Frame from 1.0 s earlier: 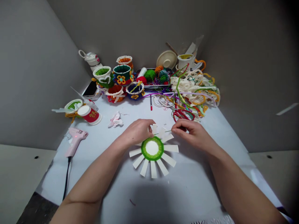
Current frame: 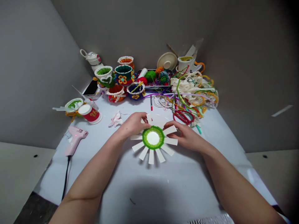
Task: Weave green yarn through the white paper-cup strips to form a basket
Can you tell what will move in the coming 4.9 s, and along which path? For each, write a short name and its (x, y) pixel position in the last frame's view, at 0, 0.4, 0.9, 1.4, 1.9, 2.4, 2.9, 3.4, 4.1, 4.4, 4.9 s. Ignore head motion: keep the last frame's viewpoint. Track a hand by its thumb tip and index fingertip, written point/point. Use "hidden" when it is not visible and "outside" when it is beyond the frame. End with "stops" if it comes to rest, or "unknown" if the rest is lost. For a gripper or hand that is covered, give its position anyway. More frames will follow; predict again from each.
white paper cup cut into strips with green weaving: (153, 138) (153, 135) (155, 142) (155, 157) (154, 145) (151, 151) (148, 146) (149, 152) (151, 154) stops
green yarn strand: (166, 133) (168, 129) (169, 134) (168, 142) (167, 134) (167, 135) (166, 135) (189, 133) (185, 130) stops
left hand: (149, 125)/(149, 124) (149, 124)/(148, 122) (151, 129)/(150, 120) (156, 143)/(162, 133) (152, 132)/(156, 125) (148, 136)/(153, 129) (142, 132)/(141, 133) (143, 139)/(141, 139) (134, 145)/(147, 133) (138, 143)/(146, 131) (140, 144)/(146, 131)
right hand: (168, 136)/(164, 130) (171, 126)/(168, 134) (170, 130)/(169, 137) (169, 142)/(169, 149) (171, 133)/(166, 135) (172, 135)/(173, 136) (166, 139)/(167, 143) (164, 144)/(158, 139) (167, 145)/(160, 142) (166, 145)/(162, 144) (164, 145)/(162, 145)

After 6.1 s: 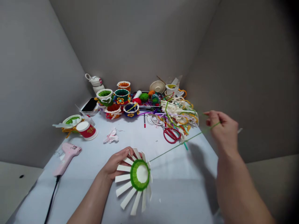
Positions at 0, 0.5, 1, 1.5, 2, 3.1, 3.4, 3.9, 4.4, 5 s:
white paper cup cut into strips with green weaving: (141, 174) (141, 173) (140, 172) (140, 167) (140, 165) (141, 174) (142, 172) (144, 171) (143, 168) (145, 163)
green yarn strand: (185, 142) (180, 152) (175, 160) (189, 165) (185, 161) (191, 170) (190, 169) (193, 163) (194, 161) (194, 166)

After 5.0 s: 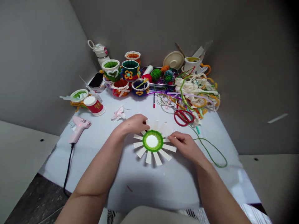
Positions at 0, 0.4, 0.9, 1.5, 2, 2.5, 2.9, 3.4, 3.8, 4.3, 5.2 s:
white paper cup cut into strips with green weaving: (153, 141) (152, 143) (150, 143) (154, 136) (154, 145) (153, 149) (153, 141) (156, 135) (158, 133) (158, 132) (158, 142)
green yarn strand: (209, 149) (209, 149) (212, 145) (211, 147) (211, 146) (211, 146) (215, 148) stops
left hand: (149, 129)/(146, 130) (156, 133)/(157, 125) (153, 132)/(152, 132) (154, 124)/(152, 125) (158, 131)/(161, 123) (159, 140)/(158, 138) (157, 130)/(155, 130) (157, 123)/(154, 124) (158, 121)/(155, 122) (156, 120)/(154, 121) (160, 130)/(161, 131)
right hand: (169, 137)/(172, 145) (169, 138)/(171, 145) (175, 131)/(173, 136) (177, 130)/(173, 140) (172, 136)/(174, 146) (171, 137)/(172, 145) (178, 132)/(177, 134) (173, 137)/(174, 140) (172, 139)/(169, 135) (181, 130)/(172, 133) (175, 135)/(173, 140)

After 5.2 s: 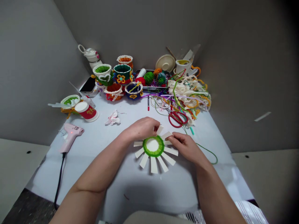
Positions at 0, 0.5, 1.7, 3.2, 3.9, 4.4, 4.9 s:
white paper cup cut into strips with green weaving: (153, 146) (153, 140) (152, 152) (152, 145) (157, 146) (154, 150) (152, 145)
green yarn strand: (208, 151) (172, 135) (205, 150) (173, 134) (184, 130) (184, 131) (170, 133)
left hand: (155, 134)/(155, 134) (153, 129)/(153, 129) (156, 139)/(159, 139) (153, 132)/(155, 131) (151, 133)/(152, 130) (158, 138)/(161, 137) (153, 132)/(154, 131)
right hand: (169, 138)/(168, 142) (182, 132)/(178, 135) (169, 140)/(173, 150) (181, 133)/(179, 135) (174, 135)/(174, 145) (170, 137)/(169, 144) (176, 133)/(175, 135)

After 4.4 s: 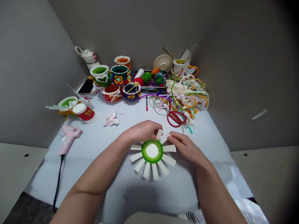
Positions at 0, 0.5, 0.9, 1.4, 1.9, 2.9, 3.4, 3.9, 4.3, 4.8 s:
white paper cup cut into strips with green weaving: (152, 151) (151, 145) (151, 139) (152, 144) (151, 146) (150, 137) (153, 136) (155, 137) (153, 152) (152, 145)
green yarn strand: (182, 131) (168, 133) (167, 133) (170, 137) (168, 135) (166, 137) (169, 132) (171, 134) (168, 140) (166, 136)
left hand: (157, 138)/(160, 137) (152, 133)/(153, 131) (150, 126)/(148, 126) (150, 133)/(152, 126) (153, 133)/(157, 131) (149, 125)/(148, 124) (150, 124)/(149, 124) (151, 125)/(150, 124) (155, 140)/(163, 133) (153, 131)/(158, 128)
right hand: (168, 137)/(167, 144) (174, 133)/(173, 135) (173, 132)/(174, 140) (169, 137)/(171, 146) (169, 136)/(167, 140) (167, 141)/(166, 143) (170, 137)/(167, 136) (173, 132)/(173, 139) (169, 140)/(174, 149) (174, 131)/(167, 136)

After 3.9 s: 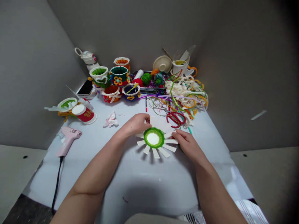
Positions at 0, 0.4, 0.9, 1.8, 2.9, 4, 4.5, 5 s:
white paper cup cut into strips with green weaving: (154, 138) (152, 153) (151, 146) (152, 140) (150, 146) (153, 153) (150, 144) (150, 142)
green yarn strand: (171, 134) (167, 141) (165, 136) (169, 139) (170, 135) (180, 132) (168, 136) (167, 136)
left hand: (150, 125)/(149, 125) (154, 140)/(162, 133) (152, 132)/(157, 129) (151, 126)/(151, 127) (151, 132)/(156, 131) (156, 142)/(165, 134) (151, 131)/(157, 126) (151, 130)/(153, 126)
right hand: (172, 132)/(172, 140) (168, 141)/(173, 149) (173, 132)/(167, 137) (170, 135)/(171, 144) (177, 137)/(175, 132) (166, 141)/(170, 150) (174, 131)/(170, 132) (174, 138)/(173, 135)

